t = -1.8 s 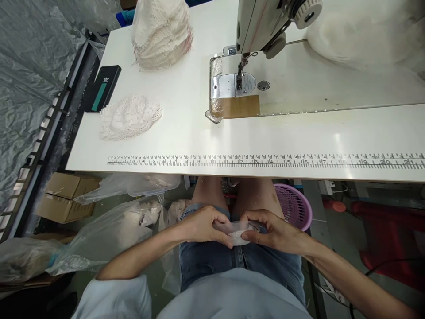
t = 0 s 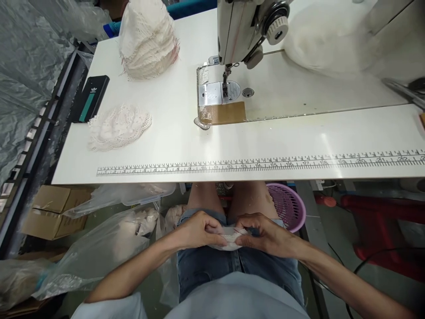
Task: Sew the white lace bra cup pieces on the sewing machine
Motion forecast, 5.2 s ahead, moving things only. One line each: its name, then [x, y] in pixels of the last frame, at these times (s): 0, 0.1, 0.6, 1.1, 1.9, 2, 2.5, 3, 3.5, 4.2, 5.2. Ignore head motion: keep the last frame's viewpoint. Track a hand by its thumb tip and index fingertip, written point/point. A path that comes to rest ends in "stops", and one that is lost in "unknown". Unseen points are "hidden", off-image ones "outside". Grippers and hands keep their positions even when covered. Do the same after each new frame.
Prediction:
white lace bra cup piece with mesh lining: [229, 238] [229, 238] [231, 239] [231, 240] [231, 242] [231, 241] [232, 241] [231, 241] [238, 244] [237, 241] [245, 239]
left hand: [231, 245]/[219, 245] [232, 249]/[223, 245] [229, 244]/[225, 245] [230, 245]/[228, 244] unknown
right hand: [235, 241]/[242, 243] [234, 241]/[242, 243] [240, 246]/[241, 231] [238, 243]/[241, 238] [237, 232]/[244, 236] [237, 233]/[242, 236] [238, 241]/[230, 238] [238, 247]/[237, 247] [238, 240]/[239, 244] [237, 236]/[248, 242] [250, 234]/[260, 240]

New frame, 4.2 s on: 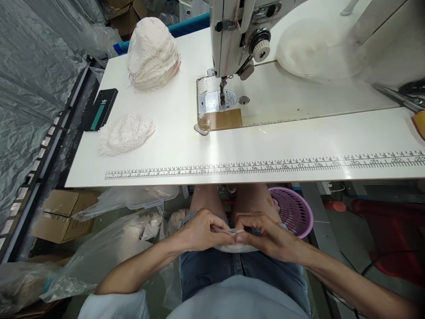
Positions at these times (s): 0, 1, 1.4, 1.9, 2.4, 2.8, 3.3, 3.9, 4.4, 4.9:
white lace bra cup piece with mesh lining: [236, 243] [244, 241] [239, 242] [239, 240] [237, 240] [242, 236] [241, 235] [240, 241] [238, 241] [234, 241]
left hand: [238, 239]/[228, 245] [245, 246]/[237, 242] [237, 249]/[235, 244] [228, 249]/[231, 244] [224, 234]/[229, 238] [228, 250]/[236, 235] [234, 250]/[240, 234] [233, 251]/[239, 245] [230, 252]/[235, 244] [228, 249]/[233, 240]
right hand: [235, 236]/[247, 243] [248, 235]/[259, 242] [242, 244]/[247, 247] [244, 243]/[244, 245] [252, 237]/[254, 242] [251, 232]/[252, 235] [250, 234]/[251, 238] [246, 249]/[245, 248] [245, 251]/[245, 245] [247, 244]/[247, 243]

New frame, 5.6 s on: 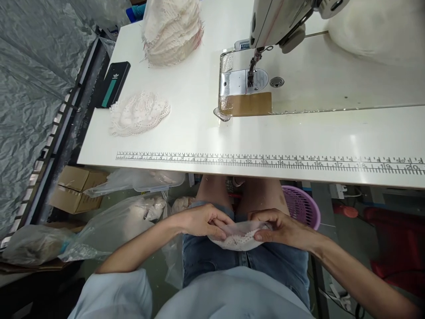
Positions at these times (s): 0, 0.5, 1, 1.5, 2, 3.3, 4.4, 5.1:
white lace bra cup piece with mesh lining: [240, 236] [242, 237] [244, 236] [241, 235] [241, 235] [234, 235] [401, 216] [348, 269]
left hand: [234, 242]/[241, 232] [229, 243]/[237, 239] [234, 243]/[238, 237] [228, 239]/[232, 233] [233, 246]/[235, 236] [235, 235]/[231, 233] [185, 81]/[172, 98] [411, 269]/[341, 244]
right hand: [253, 237]/[253, 239] [254, 239]/[255, 242] [261, 242]/[256, 239] [261, 242]/[259, 240] [261, 242]/[257, 239] [247, 232]/[251, 233] [420, 192]/[391, 170] [416, 271]/[380, 259]

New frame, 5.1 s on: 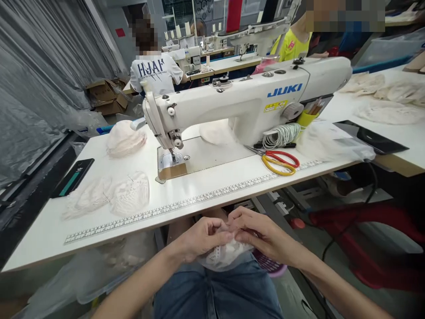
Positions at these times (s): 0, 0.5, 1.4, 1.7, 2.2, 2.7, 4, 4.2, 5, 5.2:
white lace bra cup piece with mesh lining: [224, 251] [241, 248] [245, 241] [245, 240] [249, 242] [257, 241] [227, 254] [215, 207] [182, 168] [180, 162]
left hand: [235, 234]/[228, 240] [251, 236]/[243, 244] [255, 231]/[247, 242] [245, 237]/[245, 243] [243, 242]/[247, 245] [245, 239]/[249, 243] [220, 242]/[209, 243] [203, 206]/[192, 211] [168, 172]/[176, 173] [166, 168]/[174, 168]
right hand: [237, 234]/[231, 236] [259, 236]/[258, 246] [253, 237]/[248, 220] [248, 234]/[250, 240] [251, 236]/[247, 239] [264, 230]/[266, 238] [242, 273]/[244, 265] [229, 200]/[232, 199] [183, 167]/[180, 167] [181, 165]/[179, 163]

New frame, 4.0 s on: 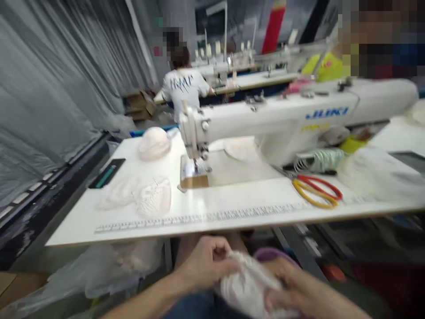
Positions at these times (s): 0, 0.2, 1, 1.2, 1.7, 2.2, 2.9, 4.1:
white lace bra cup piece with mesh lining: [249, 285] [239, 228] [204, 180] [203, 173] [202, 170] [203, 167] stops
left hand: [242, 269]/[229, 266] [228, 225]/[214, 227] [191, 181]/[198, 183] [189, 177]/[197, 178] [189, 174]/[197, 172] [192, 174]/[198, 175] [195, 176]/[198, 176] [194, 175]/[200, 173]
right hand: [267, 313]/[269, 305] [255, 223]/[258, 222] [206, 179]/[202, 178] [204, 176]/[201, 173] [203, 175]/[199, 170] [202, 174]/[198, 177] [202, 177]/[200, 181] [200, 178]/[201, 174]

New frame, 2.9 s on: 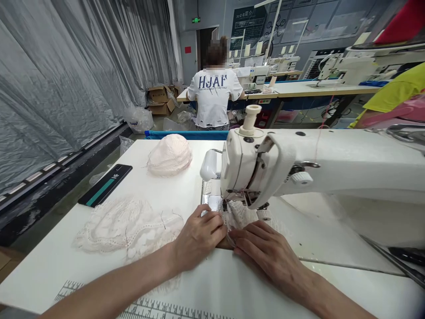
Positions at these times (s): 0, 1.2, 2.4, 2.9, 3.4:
left hand: [222, 229]/[228, 229] [222, 227]/[232, 225] [215, 218]/[227, 215] [207, 215]/[224, 209] [216, 225]/[222, 216]
right hand: [238, 242]/[232, 244] [237, 248]/[234, 229] [235, 258]/[229, 235] [231, 239]/[230, 225] [234, 231]/[236, 232]

